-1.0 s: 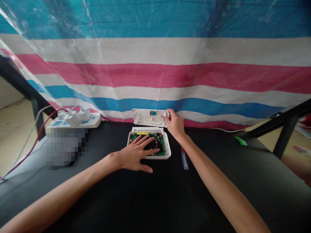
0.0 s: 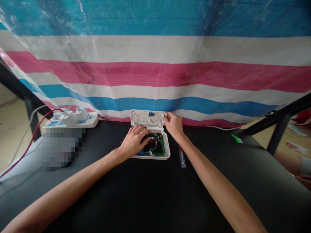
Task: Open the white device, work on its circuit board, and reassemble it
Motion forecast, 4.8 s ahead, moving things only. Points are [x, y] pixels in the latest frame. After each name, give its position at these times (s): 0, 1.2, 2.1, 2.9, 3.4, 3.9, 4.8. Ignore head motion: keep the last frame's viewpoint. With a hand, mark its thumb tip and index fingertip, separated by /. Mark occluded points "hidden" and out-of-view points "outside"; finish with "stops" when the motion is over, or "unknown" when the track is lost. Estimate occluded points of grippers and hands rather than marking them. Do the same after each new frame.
blue and red screwdriver: [182, 157] [182, 157] [173, 152] [171, 151] [170, 149] [170, 149] hidden
left hand: [150, 138]/[151, 132] [148, 139]/[150, 132] [137, 135]/[147, 130] [143, 138]/[149, 133] stops
right hand: [164, 117]/[162, 118] [174, 131]/[179, 135] [169, 131]/[166, 135] [168, 138]/[164, 138] unknown

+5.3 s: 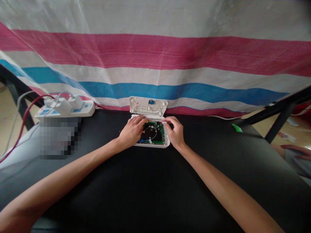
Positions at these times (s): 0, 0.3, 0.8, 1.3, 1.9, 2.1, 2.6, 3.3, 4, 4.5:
left hand: [142, 126]/[150, 121] [141, 127]/[150, 121] [142, 127]/[149, 121] [141, 127]/[149, 121] [139, 125]/[147, 119] [139, 126]/[148, 120] [142, 138]/[146, 116] [144, 136]/[145, 133] [147, 131]/[146, 130] [146, 131]/[146, 128]
right hand: [166, 123]/[162, 123] [166, 123]/[163, 123] [167, 123]/[163, 123] [168, 124]/[163, 124] [168, 124]/[163, 124] [168, 124]/[163, 124] [154, 137]/[149, 131] [152, 128]/[154, 132] [149, 134]/[149, 132] [153, 131]/[154, 132]

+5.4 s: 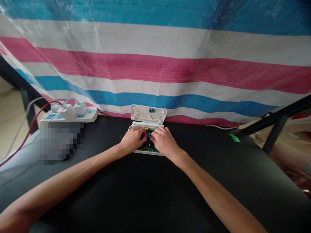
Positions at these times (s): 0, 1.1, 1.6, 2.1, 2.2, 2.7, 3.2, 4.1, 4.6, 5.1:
left hand: [145, 136]/[145, 137] [139, 154]/[147, 128] [147, 149]/[145, 137] [143, 150]/[144, 133] [140, 154]/[144, 131] [138, 154]/[146, 130] stops
right hand: [150, 138]/[152, 139] [154, 147]/[148, 132] [150, 141]/[151, 142] [154, 140]/[151, 133] [156, 146]/[149, 132] [154, 150]/[146, 132] [153, 147]/[146, 133] [154, 147]/[148, 135] [154, 148]/[152, 136] [155, 147]/[155, 135]

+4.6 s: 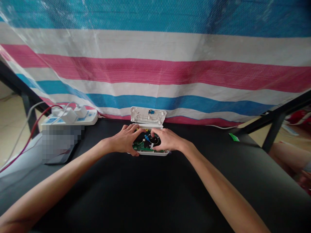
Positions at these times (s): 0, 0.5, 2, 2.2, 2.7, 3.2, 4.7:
green circuit board: [148, 140] [148, 140] [147, 137] [148, 132] [165, 130] [162, 129] [144, 141]
left hand: [137, 155]/[146, 132] [137, 155]/[146, 131] [139, 148]/[148, 124] [142, 128]/[145, 112] [138, 154]/[145, 130] [136, 159]/[143, 129] [130, 154]/[143, 129]
right hand: [154, 149]/[152, 137] [155, 148]/[155, 136] [153, 152]/[146, 124] [154, 149]/[150, 120] [168, 150]/[162, 116] [164, 149]/[159, 117] [149, 150]/[142, 134]

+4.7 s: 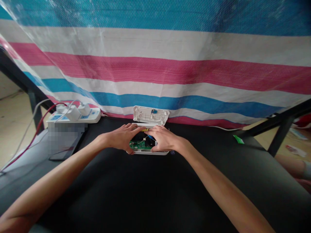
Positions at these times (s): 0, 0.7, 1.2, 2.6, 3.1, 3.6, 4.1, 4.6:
right hand: [151, 149]/[144, 134] [151, 150]/[146, 134] [149, 148]/[145, 131] [151, 147]/[154, 135] [150, 148]/[154, 136] [150, 148]/[152, 136] [150, 149]/[151, 136] [149, 148]/[149, 136]

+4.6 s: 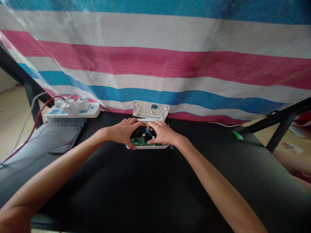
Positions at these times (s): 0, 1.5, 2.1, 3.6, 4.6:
left hand: [134, 149]/[147, 126] [134, 149]/[146, 122] [133, 147]/[146, 122] [133, 148]/[148, 125] [132, 138]/[141, 121]

